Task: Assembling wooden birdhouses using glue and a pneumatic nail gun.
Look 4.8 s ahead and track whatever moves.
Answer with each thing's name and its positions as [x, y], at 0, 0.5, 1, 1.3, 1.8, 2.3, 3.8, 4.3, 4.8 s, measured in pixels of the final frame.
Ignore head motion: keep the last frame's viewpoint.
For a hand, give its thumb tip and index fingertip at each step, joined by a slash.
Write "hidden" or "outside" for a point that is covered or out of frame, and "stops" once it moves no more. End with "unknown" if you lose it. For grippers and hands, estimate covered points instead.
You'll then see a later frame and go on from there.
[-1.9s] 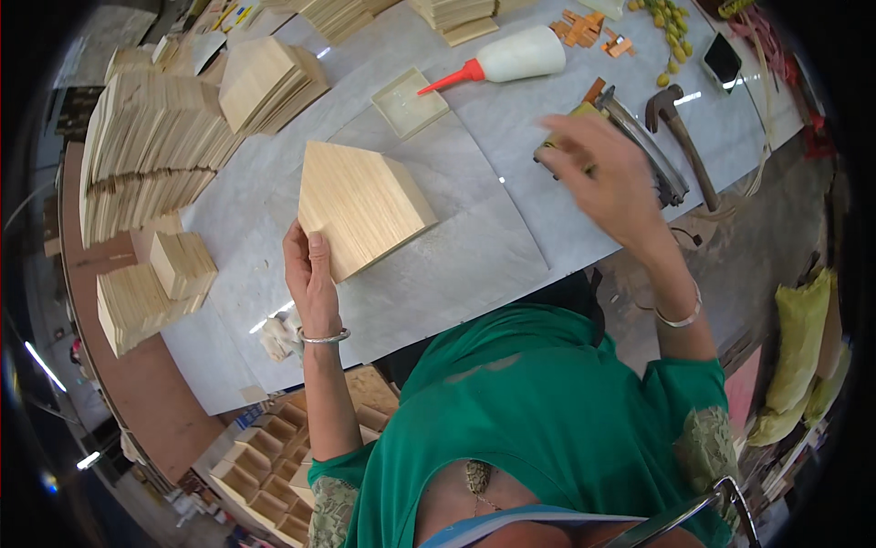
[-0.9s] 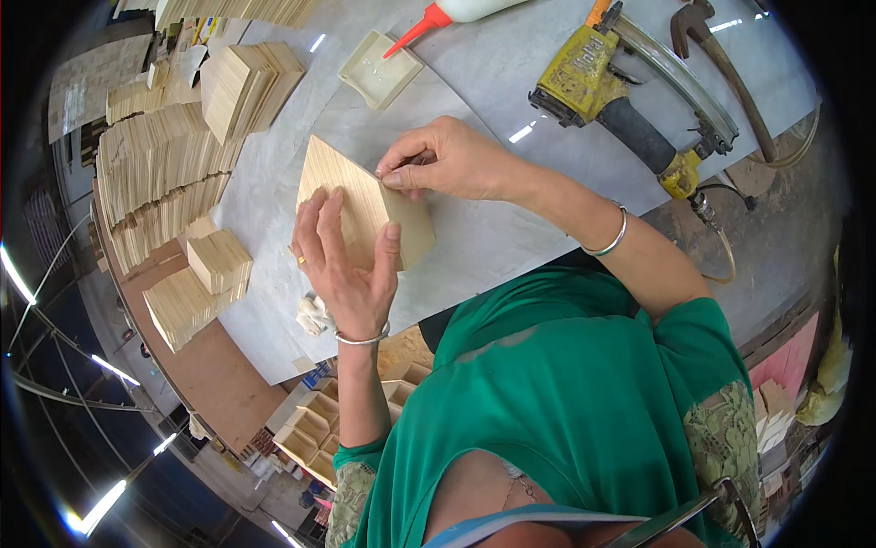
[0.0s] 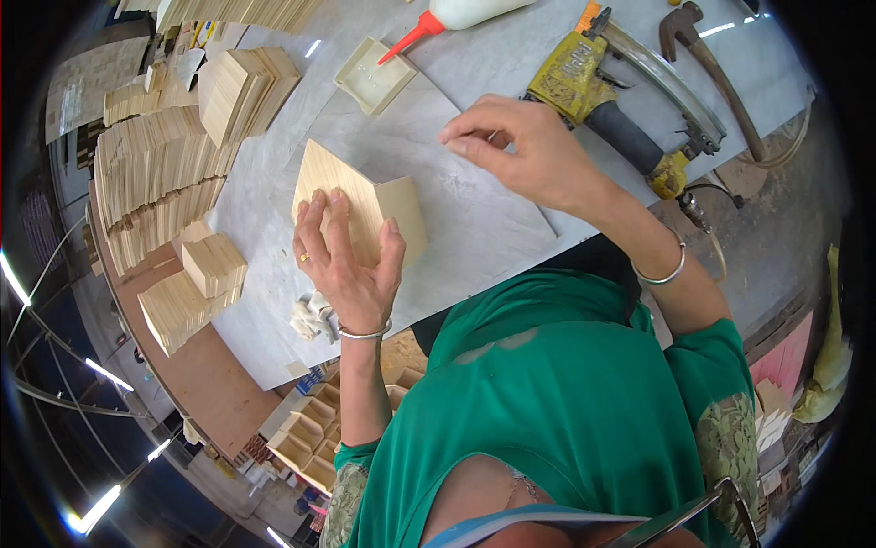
wooden birdhouse body: [360, 212] [353, 210] [325, 214] [324, 217] [335, 208] [336, 206] [343, 213] [320, 221] [361, 215]
yellow pneumatic nail gun: [612, 107] [612, 107] [612, 107] [602, 84] [356, 179] [342, 187] [353, 259] [612, 69] [590, 70]
left hand: [383, 224]/[342, 192] [387, 222]/[345, 191] [400, 213]/[349, 184] [407, 210]/[354, 181] [410, 204]/[356, 178] [409, 204]/[355, 177] [372, 214]/[351, 184] [393, 219]/[340, 186] [341, 235]/[349, 204]
right hand: [450, 146]/[442, 140] [397, 179]/[391, 179] [605, 141]/[608, 86] [639, 137]/[645, 66] [457, 199]/[485, 140] [438, 199]/[455, 140] [468, 256]/[477, 216] [649, 104]/[658, 68] [601, 119]/[621, 45]

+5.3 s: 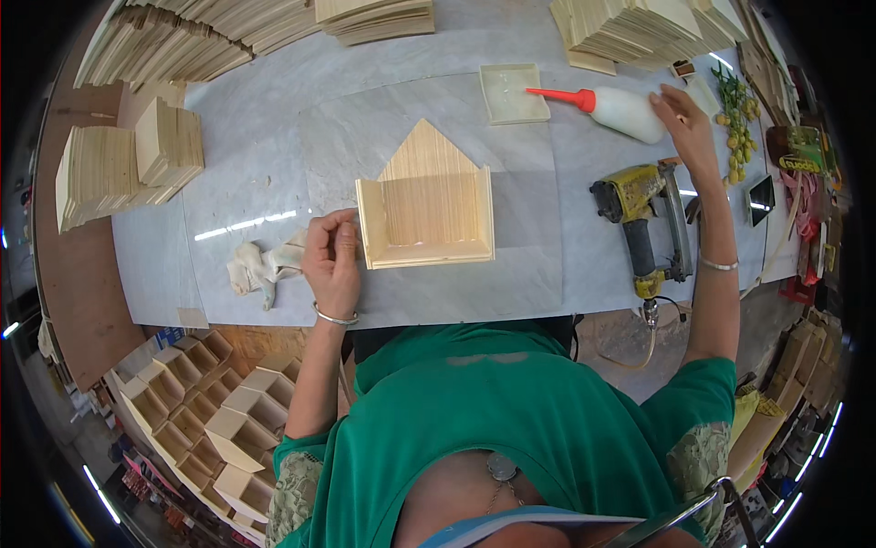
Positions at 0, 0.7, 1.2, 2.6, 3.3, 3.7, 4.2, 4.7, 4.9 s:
white glue bottle with red nozzle: [619, 111] [650, 117] [494, 211] [456, 170] [450, 166] [448, 240] [471, 262] [489, 269] [517, 272]
right hand: [653, 97]/[661, 90] [688, 121]/[675, 86] [528, 210]/[555, 105] [496, 175]/[528, 61] [489, 176]/[526, 54] [485, 267]/[520, 123] [504, 288]/[547, 146] [518, 297]/[562, 160] [544, 298]/[597, 167]

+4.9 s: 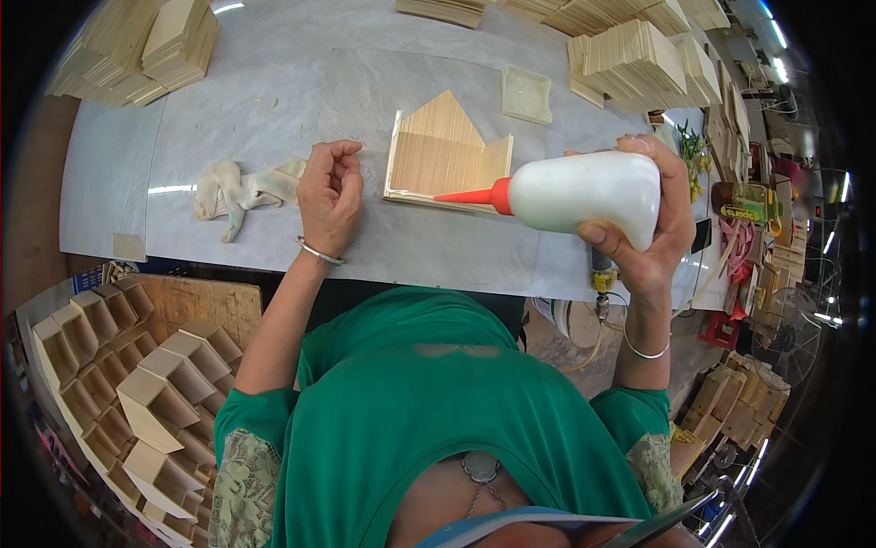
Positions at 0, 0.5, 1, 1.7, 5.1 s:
white glue bottle with red nozzle: [572, 193] [617, 222] [633, 230] [642, 182] [598, 134]
left hand: [350, 166]/[357, 149] [349, 166]/[354, 150] [345, 166]/[351, 151] [346, 170]/[351, 152] outside
right hand: [574, 231]/[624, 142] [610, 252]/[663, 176] [623, 255]/[677, 192] [631, 204]/[678, 150] unknown

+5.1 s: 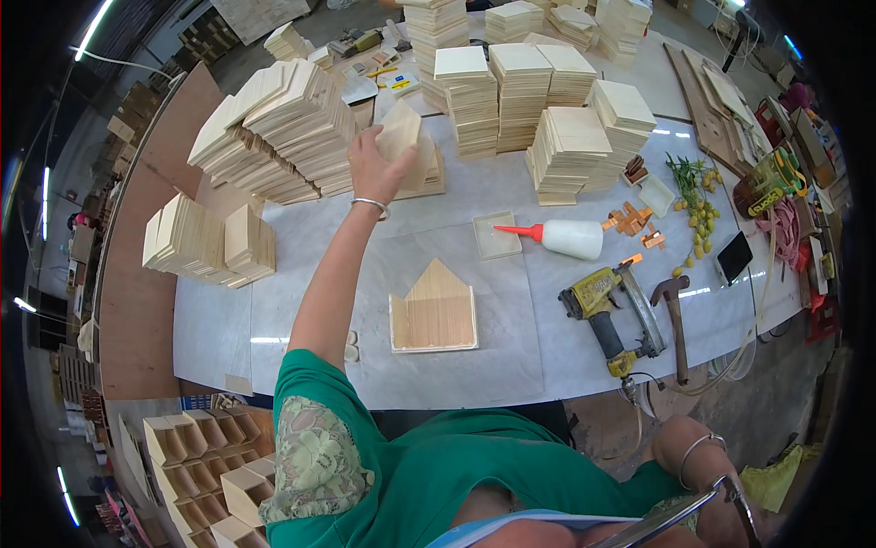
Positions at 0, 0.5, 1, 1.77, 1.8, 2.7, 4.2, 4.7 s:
wooden birdhouse body: [434, 314] [434, 314] [434, 314] [434, 314] [434, 314] [434, 314] [449, 334] [450, 333]
house-shaped wooden panel: [398, 133] [357, 204] [415, 274] [439, 305] [440, 305] [439, 301] [448, 289] [447, 289]
left hand: [411, 149]/[381, 125] [305, 217]/[356, 174] [341, 289]/[383, 263] [412, 356]/[388, 317] [417, 359]/[390, 319] [416, 346]/[394, 312] [413, 337]/[407, 318] [414, 330]/[412, 317]

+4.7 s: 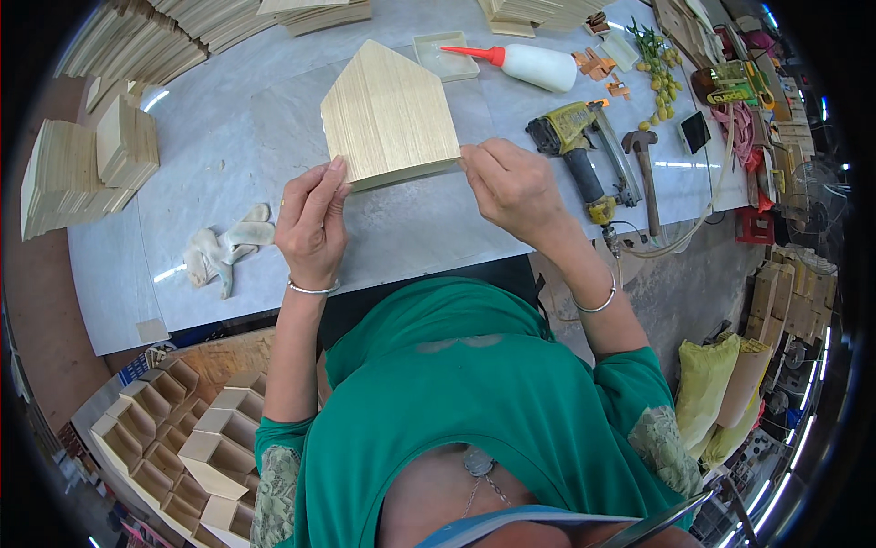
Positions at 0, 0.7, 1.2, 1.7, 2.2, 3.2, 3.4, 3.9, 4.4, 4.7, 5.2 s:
wooden birdhouse body: [400, 174] [402, 173] [401, 174] [399, 173] [403, 175] [397, 175] [396, 174] [377, 180] [370, 182] [327, 145] [326, 146]
yellow pneumatic nail gun: [582, 153] [582, 153] [582, 153] [575, 144] [603, 147] [559, 168] [552, 168] [512, 164] [502, 158] [445, 160] [439, 164]
house-shaped wooden panel: [389, 116] [391, 116] [391, 116] [388, 116] [390, 116] [385, 117] [384, 116] [377, 116] [372, 114] [364, 102] [362, 101]
left hand: [346, 182]/[342, 162] [342, 181]/[343, 161] [344, 181]/[342, 161] [344, 181]/[344, 161] [346, 178]/[348, 158] [352, 179]/[350, 158] [352, 179]/[349, 158] [355, 180]/[351, 157] [355, 181]/[348, 158] [340, 196]/[341, 155] [334, 205]/[345, 157]
right hand: [473, 164]/[476, 165] [471, 169]/[472, 164] [466, 166]/[473, 165] [566, 178]/[582, 147] [593, 175]/[608, 141] [550, 222]/[557, 214] [545, 228]/[551, 212] [509, 233]/[516, 218] [506, 237]/[526, 223] [455, 238]/[465, 220] [449, 241]/[471, 222]

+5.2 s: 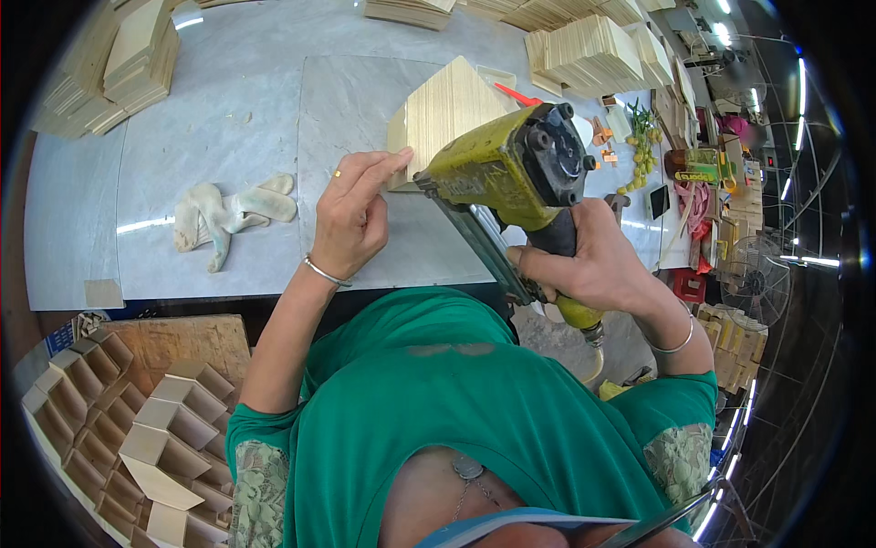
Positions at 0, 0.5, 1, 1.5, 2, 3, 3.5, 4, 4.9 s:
wooden birdhouse body: [397, 137] [400, 135] [406, 152] [397, 151] [397, 151] [406, 109] [408, 107] [407, 108] [405, 138]
yellow pneumatic nail gun: [517, 192] [525, 184] [549, 189] [550, 191] [552, 188] [562, 162] [511, 88] [513, 89] [528, 123]
house-shaped wooden panel: [452, 110] [455, 110] [455, 121] [453, 122] [453, 122] [455, 123] [458, 133] [457, 135] [448, 111]
left hand: [369, 197]/[409, 154] [371, 186]/[407, 145] [393, 171]/[415, 106] [369, 265]/[403, 208] [242, 205]/[234, 206] [425, 143]/[416, 127] [422, 142]/[416, 131] [422, 142]/[414, 137] [427, 183]/[397, 177]
right hand: [521, 258]/[527, 246] [538, 250]/[545, 232] [552, 245]/[563, 252] [549, 242]/[557, 246] [551, 242]/[562, 249] [574, 222]/[572, 192] [529, 134]/[524, 108] [529, 142]/[527, 104] [549, 175]/[538, 138]

